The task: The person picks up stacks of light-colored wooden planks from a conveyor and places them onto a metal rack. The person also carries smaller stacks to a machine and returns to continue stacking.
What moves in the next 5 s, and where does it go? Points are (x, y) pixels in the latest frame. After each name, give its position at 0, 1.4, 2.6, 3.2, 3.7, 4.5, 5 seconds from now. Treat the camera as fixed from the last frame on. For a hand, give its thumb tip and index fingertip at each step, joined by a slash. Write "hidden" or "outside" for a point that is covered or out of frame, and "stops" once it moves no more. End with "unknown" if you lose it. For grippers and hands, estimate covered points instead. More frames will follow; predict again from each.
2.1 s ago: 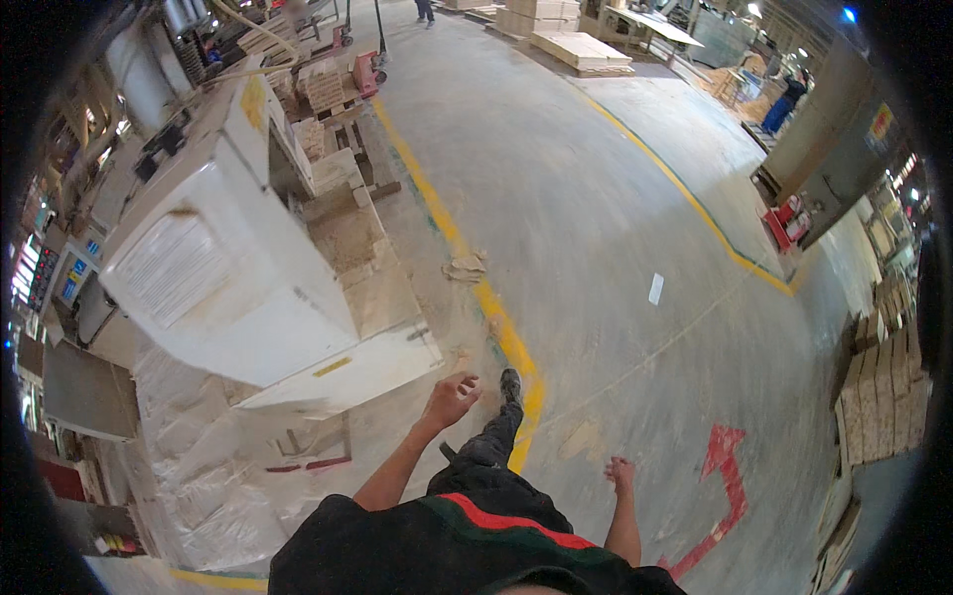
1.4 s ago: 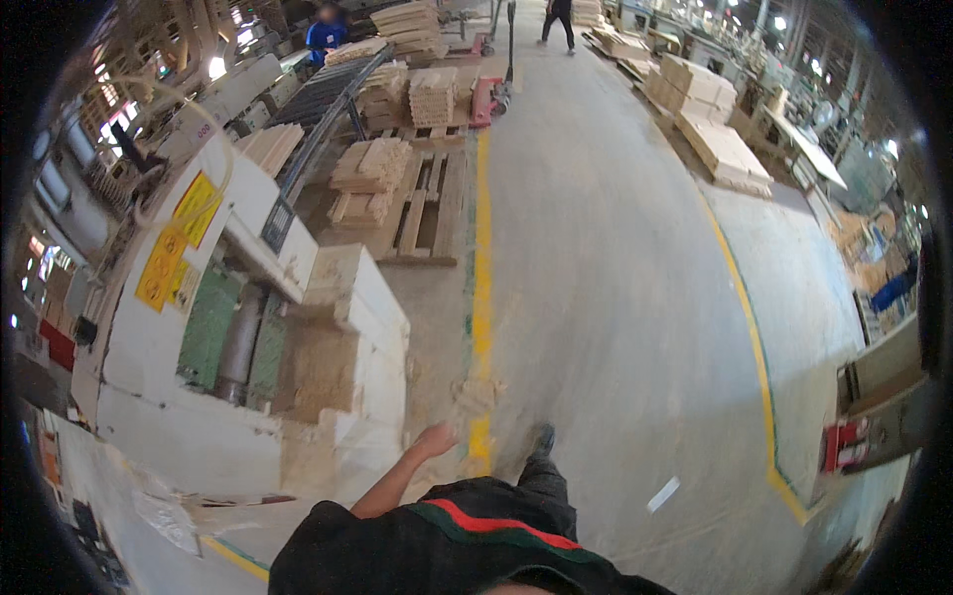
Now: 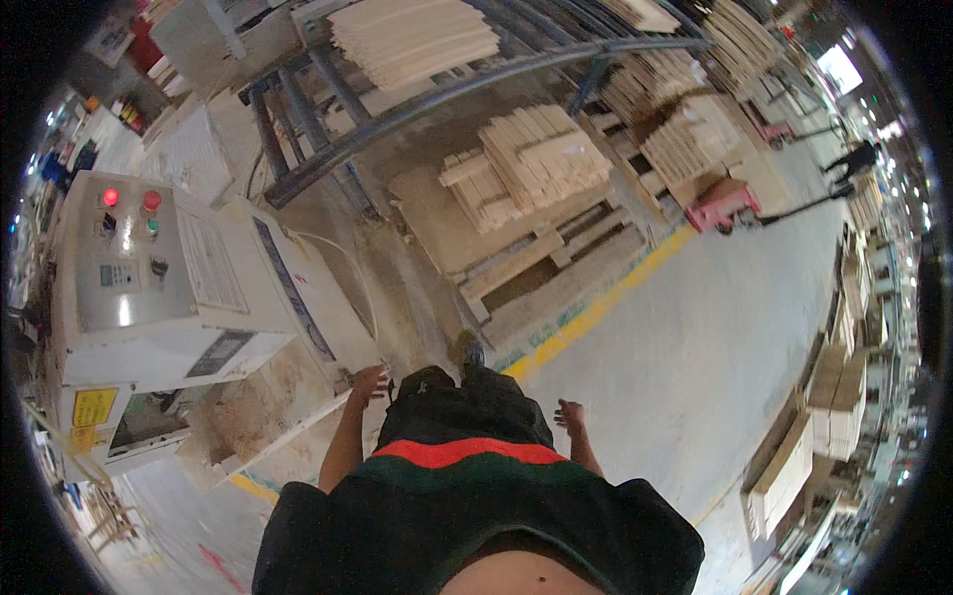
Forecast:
left hand: (382, 363)/(382, 365) (363, 79)/(377, 84) (364, 76)/(380, 83) (364, 77)/(378, 80) (369, 82)/(387, 89) (362, 90)/(377, 92) (350, 96)/(364, 97)
right hand: (560, 396)/(558, 402) (487, 34)/(506, 33) (478, 18)/(492, 31) (481, 18)/(493, 30) (494, 23)/(494, 37) (497, 36)/(495, 45) (489, 41)/(488, 49)

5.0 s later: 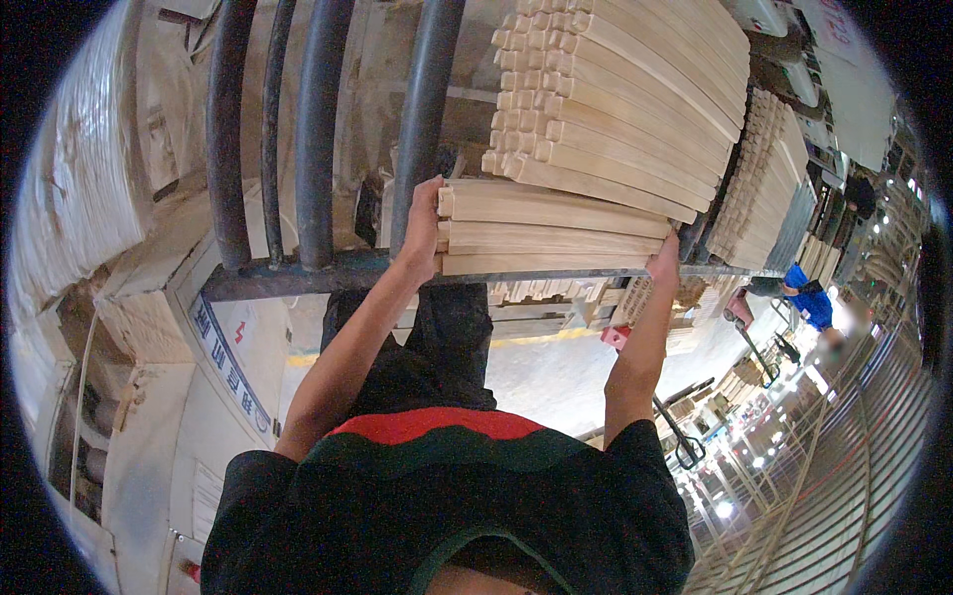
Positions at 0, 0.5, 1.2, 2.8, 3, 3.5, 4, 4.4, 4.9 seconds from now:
small bundle of wooden planks: (554, 228) (521, 230) (453, 224) (304, 223) (311, 223) (315, 233) (333, 244) stops
small bundle of wooden planks: hidden hidden hidden hidden hidden hidden (619, 175) (612, 166) (597, 165)
left hand: (437, 182)/(456, 190) (399, 170)/(425, 180) (298, 186)/(321, 180) (155, 224)/(172, 215) (149, 212)/(178, 202) (152, 218)/(179, 205) (362, 80)/(383, 78) (492, 77)/(503, 100) (506, 77)/(516, 96)
right hand: (667, 222)/(654, 215) (650, 218)/(633, 208) (613, 216)/(593, 210) (478, 205)/(453, 204) (473, 189)/(454, 186) (455, 207)/(446, 202) (609, 234)/(610, 230) (690, 214)/(696, 219) (699, 169)/(708, 179)

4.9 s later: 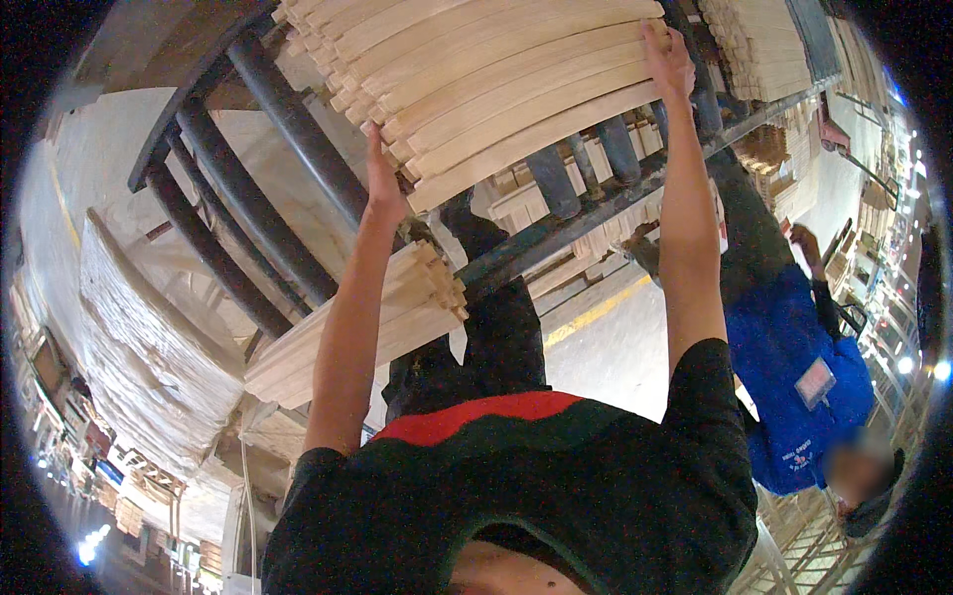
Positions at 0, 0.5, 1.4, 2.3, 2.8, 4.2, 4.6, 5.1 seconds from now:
small bundle of wooden planks: (524, 113) (517, 119) (446, 150) (360, 209) (322, 246) (289, 286) (281, 280) (279, 278)
left hand: (372, 122)/(410, 116) (368, 132)/(407, 123) (298, 206)/(328, 195) (236, 277)/(263, 261) (221, 329)/(242, 310) (203, 336)/(212, 319) stops
right hand: (642, 27)/(669, 28) (632, 36)/(661, 28) (568, 60)/(604, 64) (472, 114)/(510, 112) (407, 149)/(447, 138) (386, 169)/(393, 161) (380, 189)/(397, 169) (359, 145)/(359, 145)

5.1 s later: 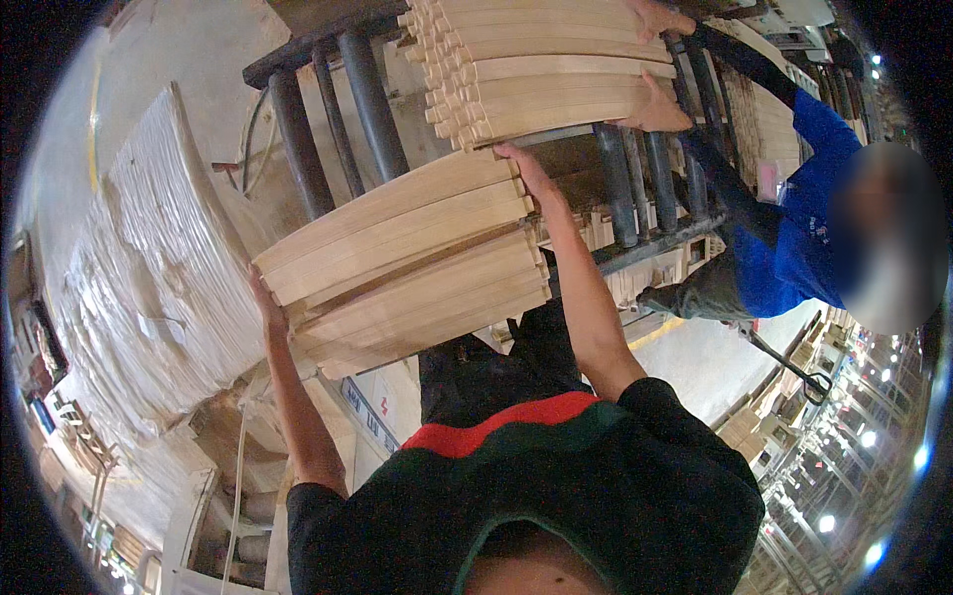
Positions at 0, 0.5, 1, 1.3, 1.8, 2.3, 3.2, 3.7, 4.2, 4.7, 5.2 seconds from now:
small bundle of wooden planks: (393, 228) (392, 229) (397, 229) (399, 229) (402, 231) (406, 204) stops
large stack of wooden planks: (543, 62) (543, 62) (543, 62) (543, 62) (543, 62) (464, 60) (476, 51) (453, 35) (434, 62) (430, 58) (420, 66)
left hand: (249, 272)/(262, 259) (250, 284)/(259, 267) (257, 272)/(270, 261) (259, 273)/(274, 261) (264, 274)/(278, 263) (257, 219)/(223, 213) unknown
right hand: (499, 145)/(487, 146) (504, 159)/(491, 155) (513, 154)/(501, 157) (503, 158)/(489, 159) (522, 154)/(512, 152) (537, 145)/(531, 144) (529, 141)/(529, 128) (533, 135)/(541, 112) outside (537, 3)/outside (529, 4)/outside

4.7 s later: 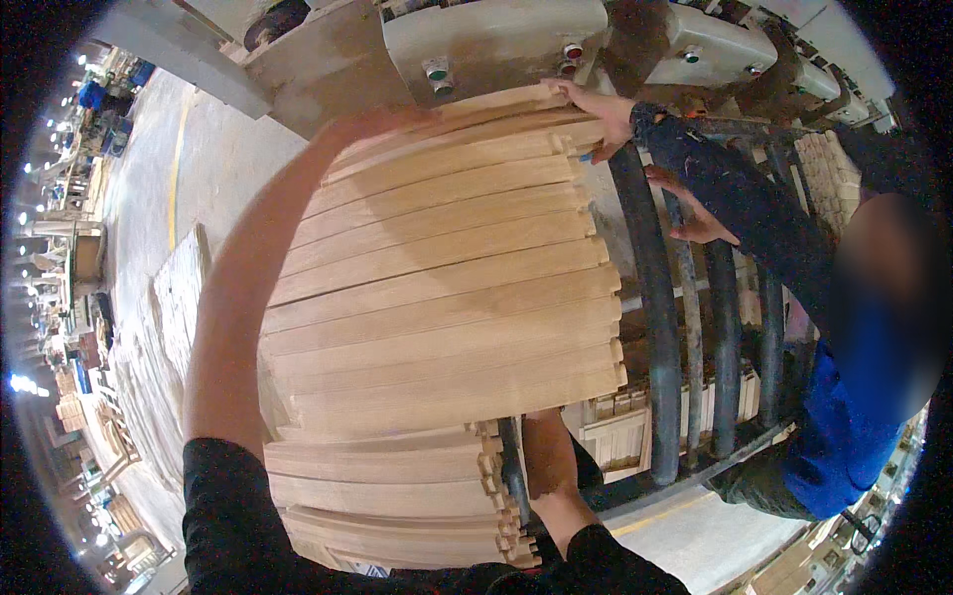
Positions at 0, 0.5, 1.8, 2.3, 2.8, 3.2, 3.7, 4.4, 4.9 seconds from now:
large stack of wooden planks: (439, 275) (433, 276) (446, 287) (426, 334) (427, 289) (424, 291) (411, 306) (414, 311) (403, 317)
right hand: (585, 170)/(542, 106) (580, 165)/(538, 98) (622, 316)/(608, 268) (627, 326)/(607, 307) (617, 244)/(619, 204) (522, 120)/(536, 119) (515, 137)/(525, 132) (464, 153)/(478, 152) (432, 168)/(450, 158)

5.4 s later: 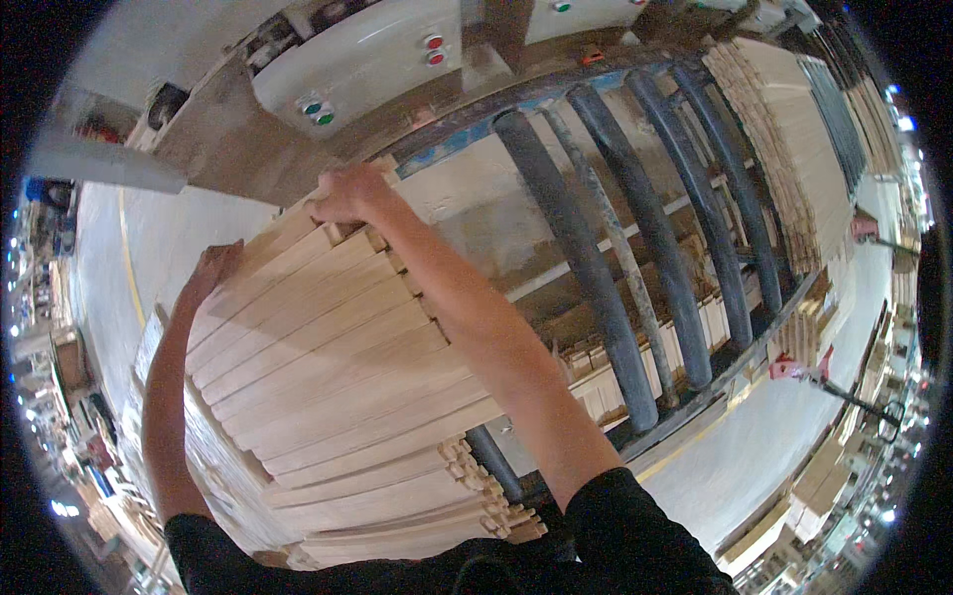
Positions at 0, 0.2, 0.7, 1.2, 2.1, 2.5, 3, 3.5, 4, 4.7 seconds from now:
small bundle of wooden planks: (380, 498) (380, 498) (380, 498) (380, 498) (380, 498) (380, 498) (380, 498) (380, 498) (380, 498) (361, 479)
large stack of wooden planks: (331, 357) (324, 362) (331, 340) (329, 351) (316, 355) (321, 359) (326, 358) (305, 373) stops
left hand: (232, 245)/(240, 248) (220, 255)/(224, 252) (258, 247)/(256, 239) (255, 265)/(257, 254) (252, 278)/(259, 252) (265, 263)/(268, 251) (254, 248)/(266, 248) (268, 253)/(270, 237) (233, 471)/(232, 456) (273, 490)/(271, 467)
right hand: (312, 209)/(335, 190) (298, 216)/(320, 196) (319, 186)/(340, 161) (346, 189)/(368, 156) (274, 246)/(297, 201) (268, 253)/(316, 213) (262, 239)/(312, 211) (270, 252)/(282, 219) (533, 475)/(535, 451) (463, 404)/(468, 377)

